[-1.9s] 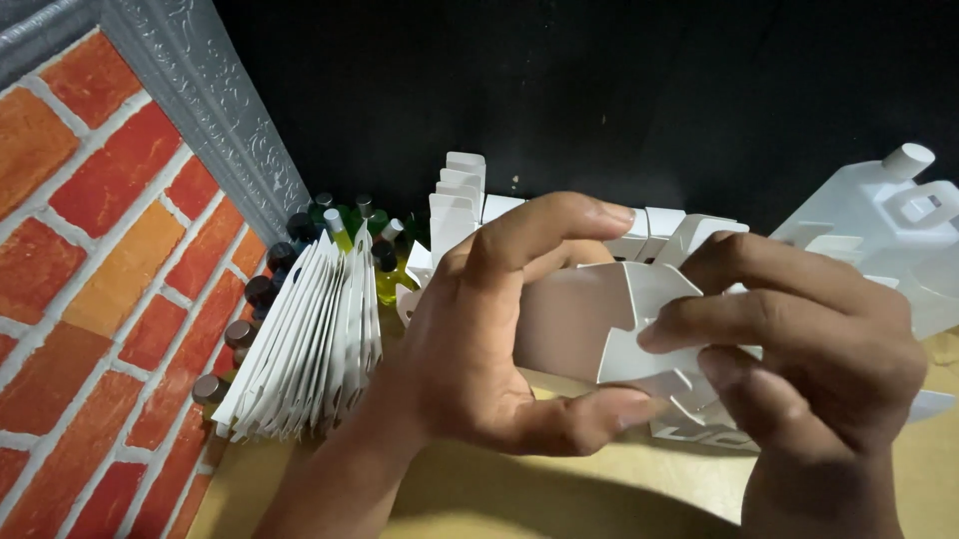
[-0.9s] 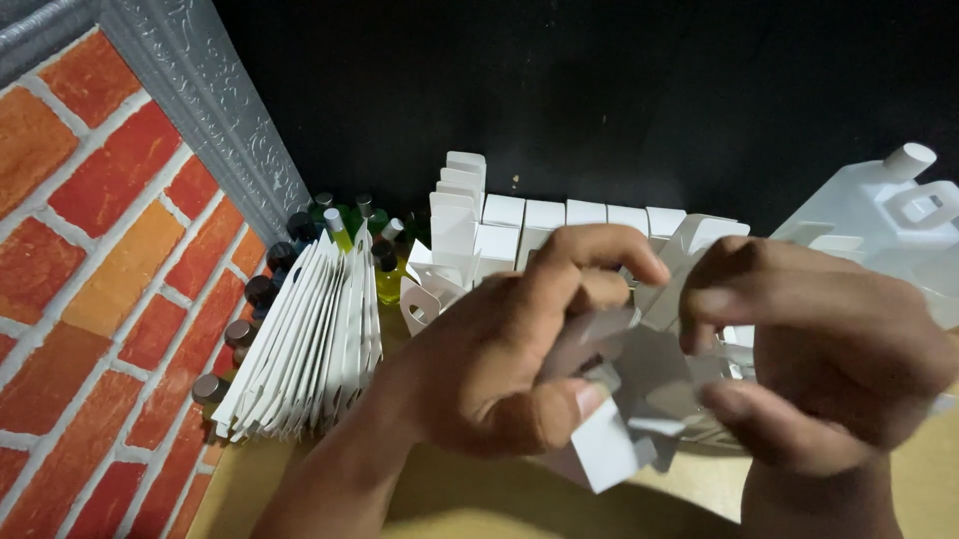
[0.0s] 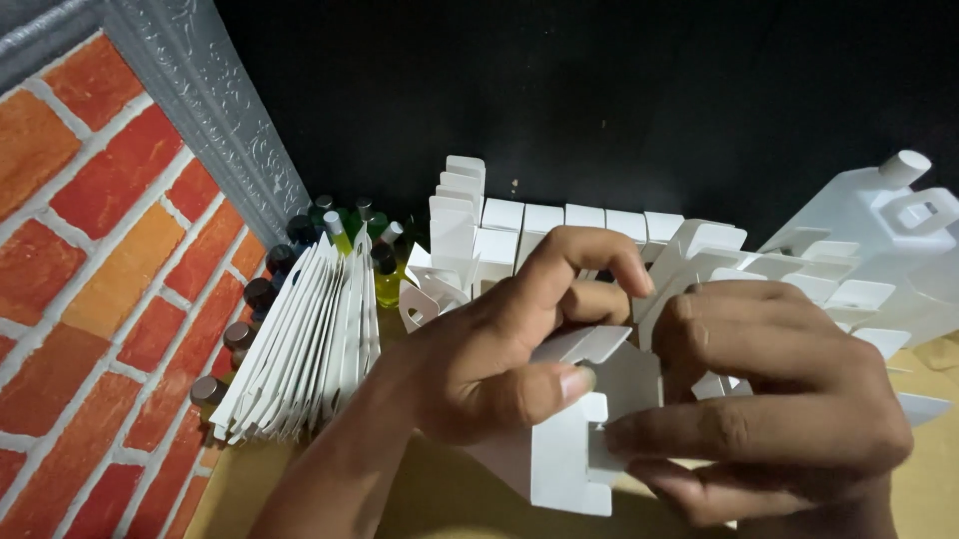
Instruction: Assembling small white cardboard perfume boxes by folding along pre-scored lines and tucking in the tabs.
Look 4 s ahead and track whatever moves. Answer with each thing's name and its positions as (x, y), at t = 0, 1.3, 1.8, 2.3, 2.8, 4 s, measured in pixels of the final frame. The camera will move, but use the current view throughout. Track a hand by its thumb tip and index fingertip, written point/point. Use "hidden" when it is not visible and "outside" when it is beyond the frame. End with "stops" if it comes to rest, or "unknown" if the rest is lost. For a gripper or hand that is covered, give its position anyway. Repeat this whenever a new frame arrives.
small white cardboard perfume box: (581, 412) (601, 316) (604, 368) (590, 377) (585, 374) (574, 363)
left hand: (576, 382)/(638, 287) (639, 385)/(600, 240) (623, 411)/(611, 362) (615, 423)/(618, 380) (597, 418)/(607, 352) (608, 429)/(599, 319)
right hand: (618, 444)/(612, 424) (757, 338)/(794, 370) (760, 495)/(647, 365) (649, 448)/(659, 408) (643, 450)/(653, 367) (630, 412)/(618, 390)

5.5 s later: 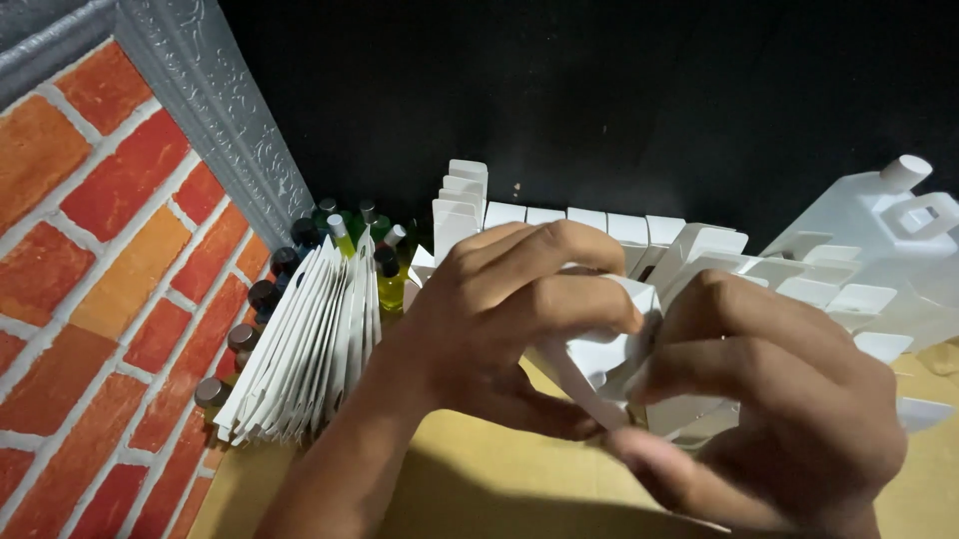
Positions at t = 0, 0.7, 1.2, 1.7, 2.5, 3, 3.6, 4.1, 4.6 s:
small white cardboard perfume box: (592, 347) (579, 327) (575, 313) (568, 311) (558, 324) (557, 335) (550, 327) (556, 329) (559, 329)
left hand: (628, 427)/(625, 312) (620, 389)/(599, 291) (621, 370)/(591, 291) (608, 312)/(599, 318) (601, 322)/(592, 337) (572, 503)/(561, 306) (576, 480)/(569, 314) (591, 463)/(578, 309) (593, 457)/(582, 313)
right hand: (601, 431)/(644, 384) (593, 392)/(626, 339) (588, 384)/(624, 334) (600, 372)/(633, 380) (601, 379)/(652, 359) (619, 412)/(604, 384) (593, 395)/(613, 337) (566, 405)/(611, 337) (620, 383)/(614, 344)

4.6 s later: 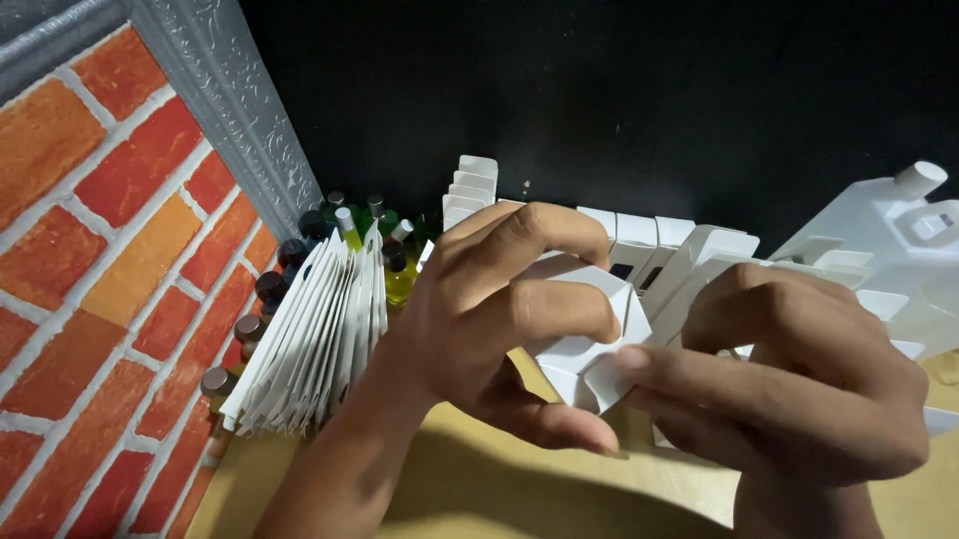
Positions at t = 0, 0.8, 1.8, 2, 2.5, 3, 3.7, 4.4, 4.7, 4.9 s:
small white cardboard perfume box: (580, 329) (584, 340) (584, 377) (586, 377) (591, 382) (592, 360) (557, 353) (578, 314) stops
left hand: (615, 459)/(606, 313) (610, 456)/(609, 335) (614, 430)/(597, 324) (620, 464)/(595, 325) (638, 460)/(616, 341) (628, 421)/(642, 310) (547, 373)/(630, 274) (591, 315)/(633, 246) (614, 329)/(615, 266) (596, 358)/(607, 275)
right hand: (641, 385)/(634, 346) (616, 408)/(696, 350) (623, 448)/(621, 317) (618, 443)/(621, 322) (607, 409)/(627, 344) (642, 344)/(651, 327) (620, 386)/(609, 293) (595, 317)/(640, 296) (594, 328)/(637, 293) (633, 298)/(645, 288)

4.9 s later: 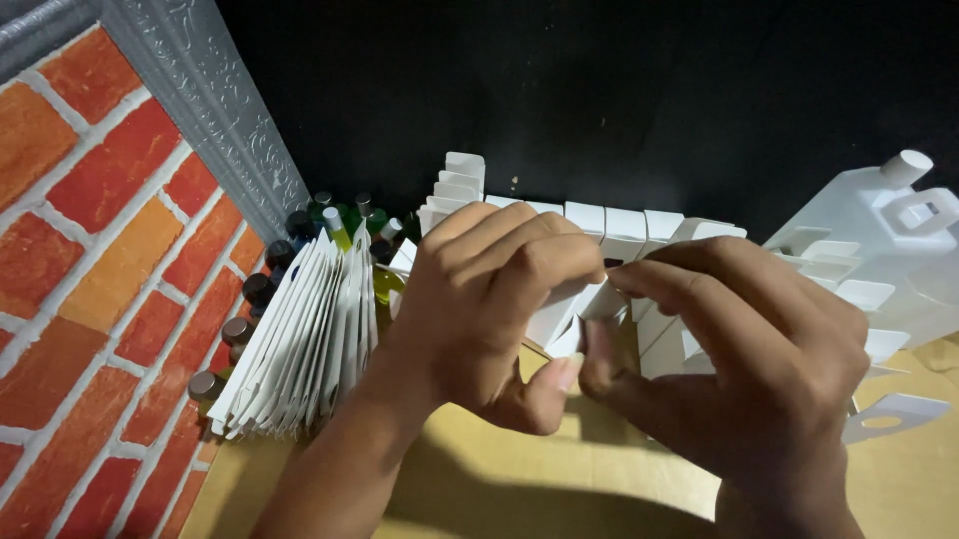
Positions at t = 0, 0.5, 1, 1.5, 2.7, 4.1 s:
small white cardboard perfume box: (562, 314) (563, 316) (560, 326) (563, 316) (571, 319) (579, 374)
left hand: (576, 355)/(586, 270) (566, 343)/(601, 271) (559, 332)/(600, 281) (559, 339)/(590, 279) (532, 383)/(561, 302) (537, 424)/(574, 335)
right hand: (614, 293)/(625, 283) (619, 296)/(620, 279) (577, 315)/(620, 286) (586, 293)/(615, 286) (606, 404)/(644, 261) (622, 440)/(601, 267)

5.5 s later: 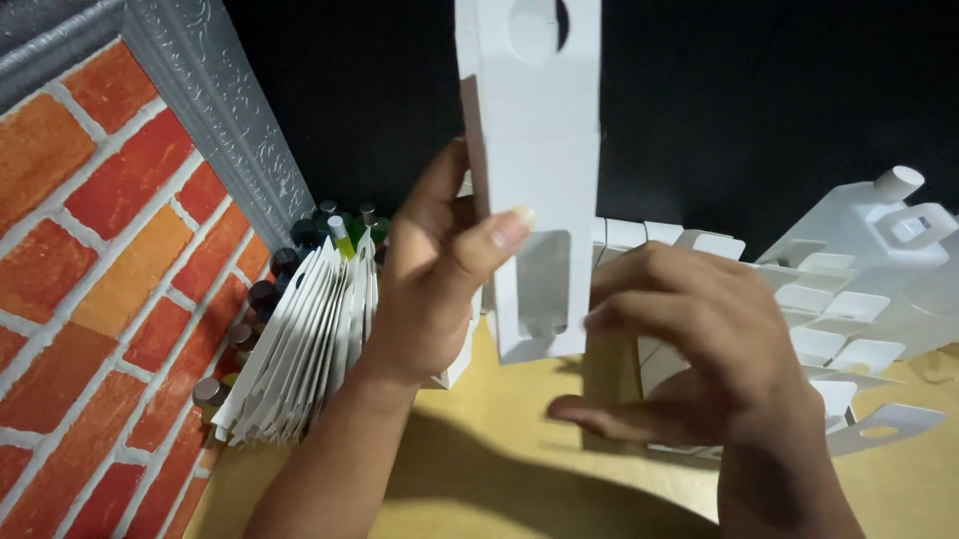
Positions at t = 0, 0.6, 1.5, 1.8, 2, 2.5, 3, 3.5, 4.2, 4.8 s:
small white cardboard perfume box: (535, 217) (627, 247) (594, 271) (570, 283) (568, 285) (556, 279) (578, 283) (586, 302) (583, 329) (567, 329)
left hand: (518, 219)/(533, 157) (631, 331)/(596, 155) (569, 242)/(597, 174) (533, 235)/(593, 177) (527, 247)/(597, 190) (518, 263)/(595, 222) (550, 329)/(622, 204) (544, 314)/(617, 198) (580, 332)/(604, 246) (576, 323)/(595, 236)
right hand: (545, 418)/(602, 316) (633, 308)/(748, 146) (679, 288)/(699, 267) (688, 366)/(677, 298) (715, 511)/(649, 366) (551, 401)/(617, 261) (555, 375)/(617, 226) (558, 427)/(622, 271) (629, 454)/(630, 308) (635, 509)/(563, 319)

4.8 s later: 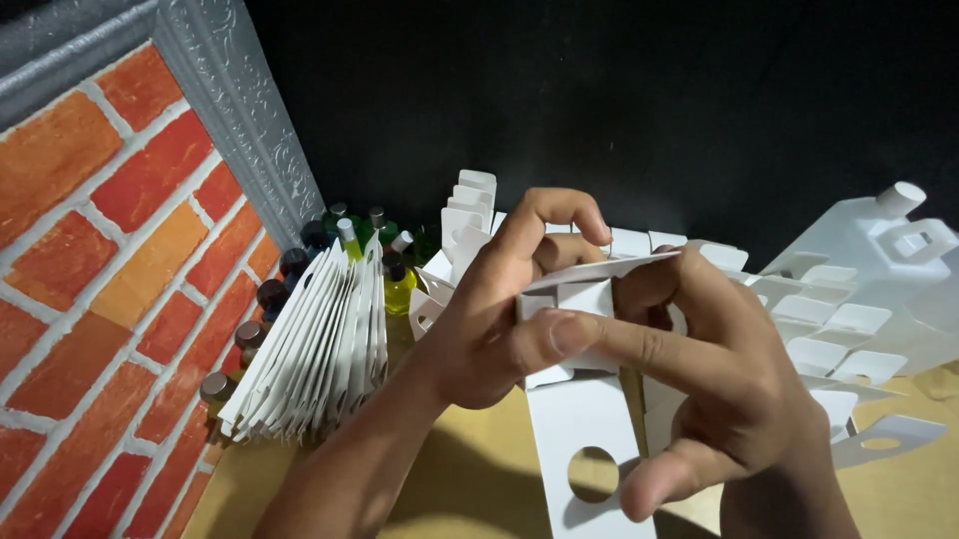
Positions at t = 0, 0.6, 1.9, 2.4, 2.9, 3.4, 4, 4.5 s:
small white cardboard perfume box: (572, 332) (583, 345) (578, 319) (589, 351) (587, 351) (594, 350) (597, 352) (612, 374)
left hand: (583, 324)/(601, 242) (598, 315)/(606, 243) (507, 268)/(576, 217) (569, 284)/(594, 226) (538, 340)/(610, 240) (557, 346)/(621, 245) (562, 302)/(608, 236) (639, 399)/(666, 285)
right hand: (637, 511)/(569, 323) (686, 437)/(706, 294) (727, 503)/(656, 335) (606, 408)/(590, 300) (600, 411)/(584, 263) (600, 398)/(580, 308) (625, 386)/(579, 294) (779, 265)/(695, 250)

